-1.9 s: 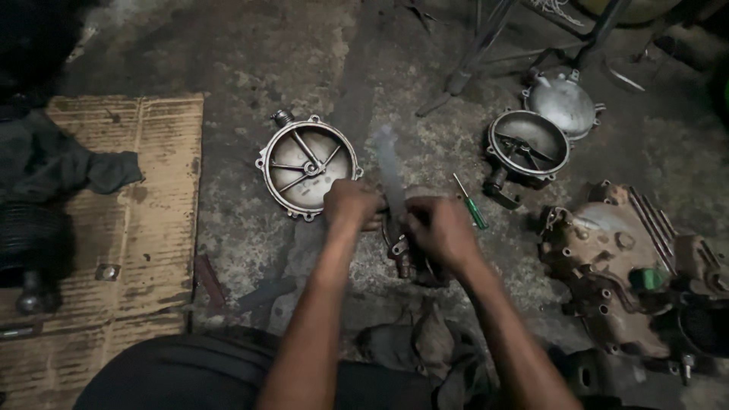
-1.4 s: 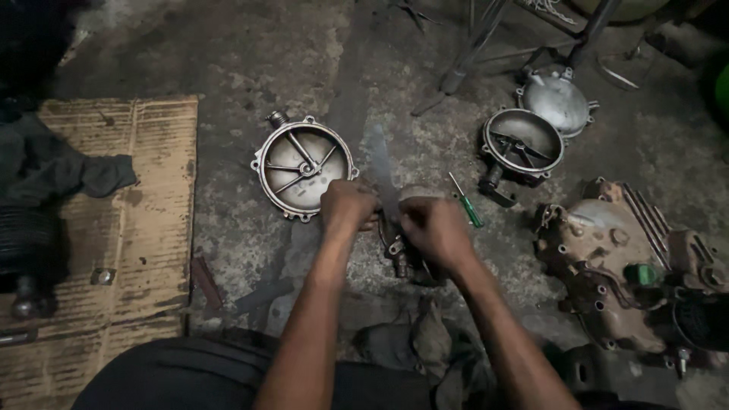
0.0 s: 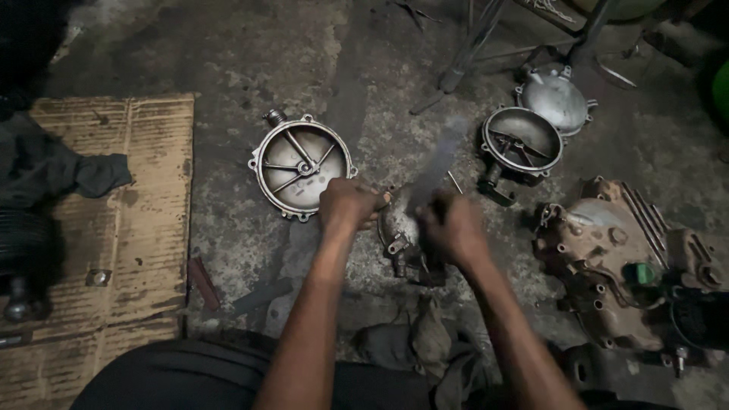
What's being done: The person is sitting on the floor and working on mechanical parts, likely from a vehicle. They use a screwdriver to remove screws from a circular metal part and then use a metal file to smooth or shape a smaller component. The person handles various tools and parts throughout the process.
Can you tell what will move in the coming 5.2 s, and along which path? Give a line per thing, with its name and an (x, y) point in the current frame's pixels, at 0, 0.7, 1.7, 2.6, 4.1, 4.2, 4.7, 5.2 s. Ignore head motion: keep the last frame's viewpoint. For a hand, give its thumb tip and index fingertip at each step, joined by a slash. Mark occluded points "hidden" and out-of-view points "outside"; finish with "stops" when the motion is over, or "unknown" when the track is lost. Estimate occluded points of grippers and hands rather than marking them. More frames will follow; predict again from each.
flat metal saw blade: (436, 169) (387, 197) (390, 191) (393, 187) (399, 203) (393, 200) (409, 203) (462, 153)
right hand: (424, 207)/(435, 209) (415, 235)/(413, 229) (407, 224)/(412, 217) (412, 227)/(414, 222) (416, 236)/(418, 227) (418, 235)/(424, 229) (414, 240)/(416, 227) (433, 207)/(444, 188)

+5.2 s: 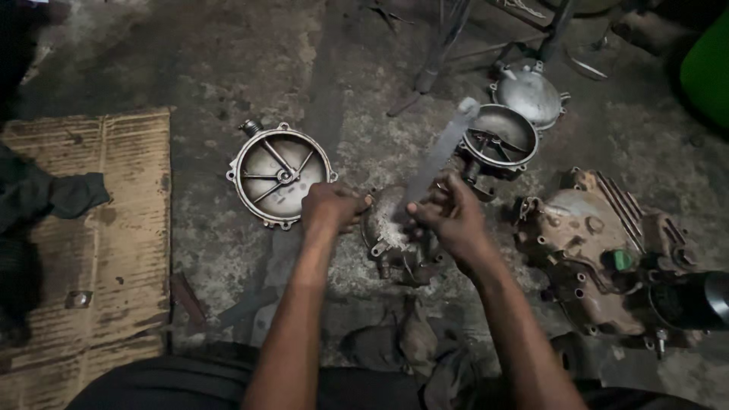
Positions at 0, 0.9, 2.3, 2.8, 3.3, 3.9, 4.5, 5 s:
flat metal saw blade: (440, 153) (390, 210) (371, 215) (376, 209) (380, 210) (379, 210) (368, 215) (360, 224)
left hand: (369, 202)/(358, 201) (369, 198)/(359, 199) (355, 201)/(351, 196) (363, 204)/(354, 199) (367, 202)/(354, 200) (367, 201)/(353, 199) (354, 201)/(347, 196) (359, 201)/(348, 195)
right hand: (415, 207)/(425, 188) (390, 235)/(392, 224) (384, 246)/(376, 230) (388, 235)/(384, 221) (388, 242)/(381, 225) (387, 236)/(382, 221) (382, 242)/(375, 229) (385, 247)/(379, 235)

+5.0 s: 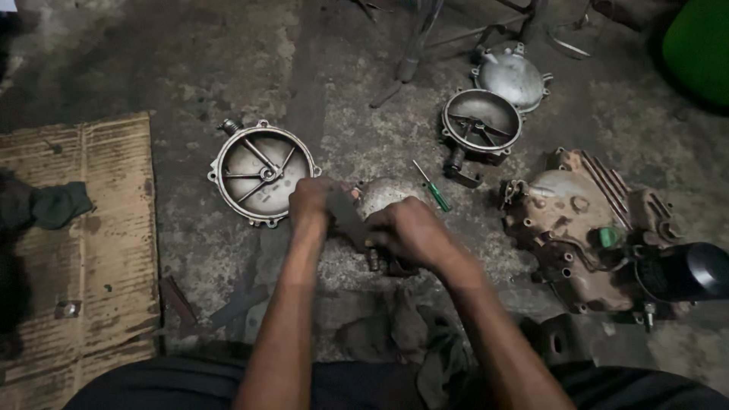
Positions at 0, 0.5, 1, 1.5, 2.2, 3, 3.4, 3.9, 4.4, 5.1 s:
flat metal saw blade: (347, 218) (360, 198) (354, 198) (350, 205) (364, 192) (410, 153) (399, 184) (404, 183) (399, 186) (395, 177)
left hand: (347, 194)/(336, 190) (349, 199)/(344, 191) (339, 200)/(340, 188) (339, 209)/(328, 198) (347, 197)/(343, 195) (354, 195)/(346, 194) stops
right hand: (374, 239)/(367, 227) (375, 229)/(373, 215) (378, 224)/(380, 210) (373, 229)/(372, 217) (380, 229)/(373, 215) (390, 204)/(390, 195) (384, 225)/(391, 226) (389, 224)/(390, 220) (384, 224)/(387, 220) (392, 217)/(394, 212)

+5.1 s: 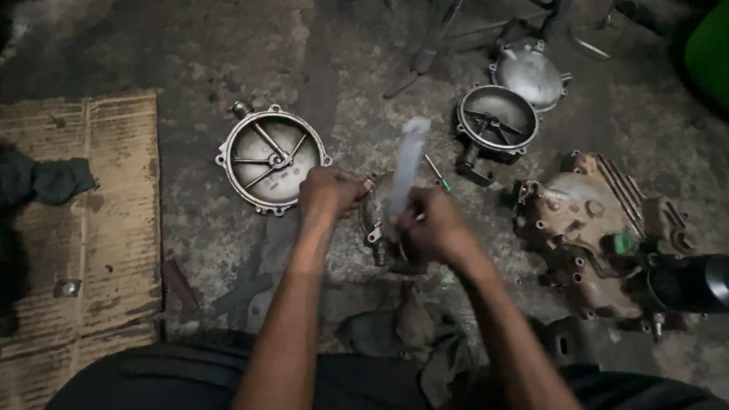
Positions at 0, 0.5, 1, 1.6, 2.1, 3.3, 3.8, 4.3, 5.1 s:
flat metal saw blade: (406, 171) (435, 150) (433, 147) (442, 133) (518, 144) (481, 177) (441, 179) (438, 176) (444, 187)
grimy domed metal cover: (391, 210) (391, 208) (393, 209) (392, 203) (393, 201) (387, 184) (388, 182) (408, 188) (411, 193)
left hand: (367, 187)/(354, 188) (368, 185)/(356, 186) (367, 188)/(355, 184) (359, 185)/(338, 181) (356, 208)/(347, 200) (392, 191)/(354, 157) (392, 193)/(363, 145) (416, 204)/(401, 164) (424, 209)/(410, 168)
right hand: (400, 212)/(403, 207) (399, 197)/(408, 194) (418, 197)/(417, 194) (438, 173)/(438, 177) (467, 176)/(474, 168) (467, 180)/(467, 180) (436, 190)/(438, 162) (449, 183)/(452, 173) (450, 198)/(450, 172)

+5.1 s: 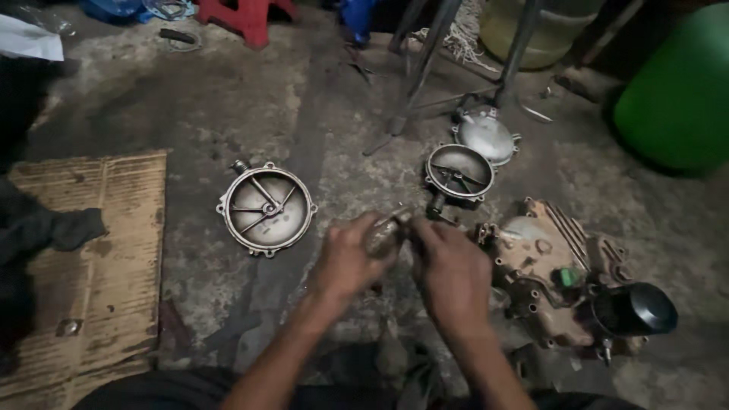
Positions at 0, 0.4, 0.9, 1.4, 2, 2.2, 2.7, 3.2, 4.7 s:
flat metal saw blade: (410, 229) (413, 224) (433, 211) hidden hidden hidden hidden hidden hidden
grimy domed metal cover: (385, 236) (387, 236) (391, 234) (393, 230) (399, 234) (399, 230) (395, 233) (393, 238) (398, 243)
left hand: (396, 249)/(384, 214) (396, 248)/(382, 221) (396, 258)/(385, 222) (401, 250)/(389, 208) (404, 254)/(396, 217) (401, 251)/(392, 211) (399, 257)/(388, 214) (399, 256)/(393, 217) (402, 264)/(394, 221)
right hand: (416, 238)/(415, 217) (404, 234)/(419, 225) (421, 226)/(435, 220) (420, 220)/(437, 222) (430, 223)/(442, 229) (425, 219)/(440, 226) (418, 226)/(420, 215) (416, 235)/(425, 230) (443, 243)/(443, 238)

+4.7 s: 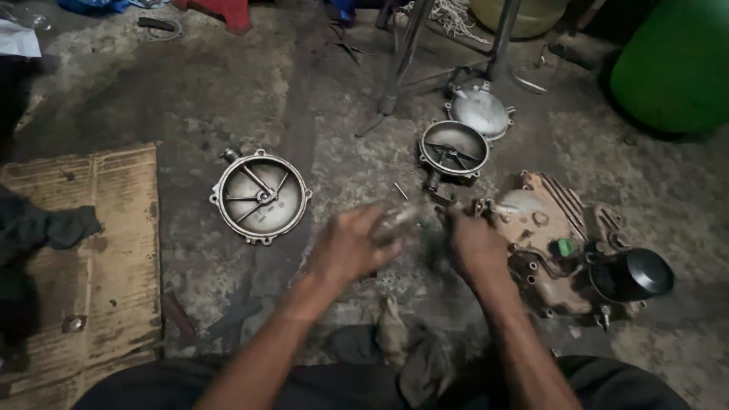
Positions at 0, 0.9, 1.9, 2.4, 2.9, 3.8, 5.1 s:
grimy domed metal cover: (394, 223) (388, 208) (389, 211) (387, 208) (395, 209) (391, 215) (390, 216)
left hand: (400, 244)/(389, 201) (395, 227)/(378, 190) (389, 236)/(374, 193) (394, 231)/(373, 200) (396, 231)/(388, 186) (397, 231)/(391, 202) (398, 230)/(393, 203)
right hand: (440, 221)/(440, 216) (437, 205)/(424, 191) (433, 207)/(434, 193) (420, 202)/(425, 194) (432, 203)/(435, 192) (435, 211)/(425, 192) (422, 204)/(430, 201)

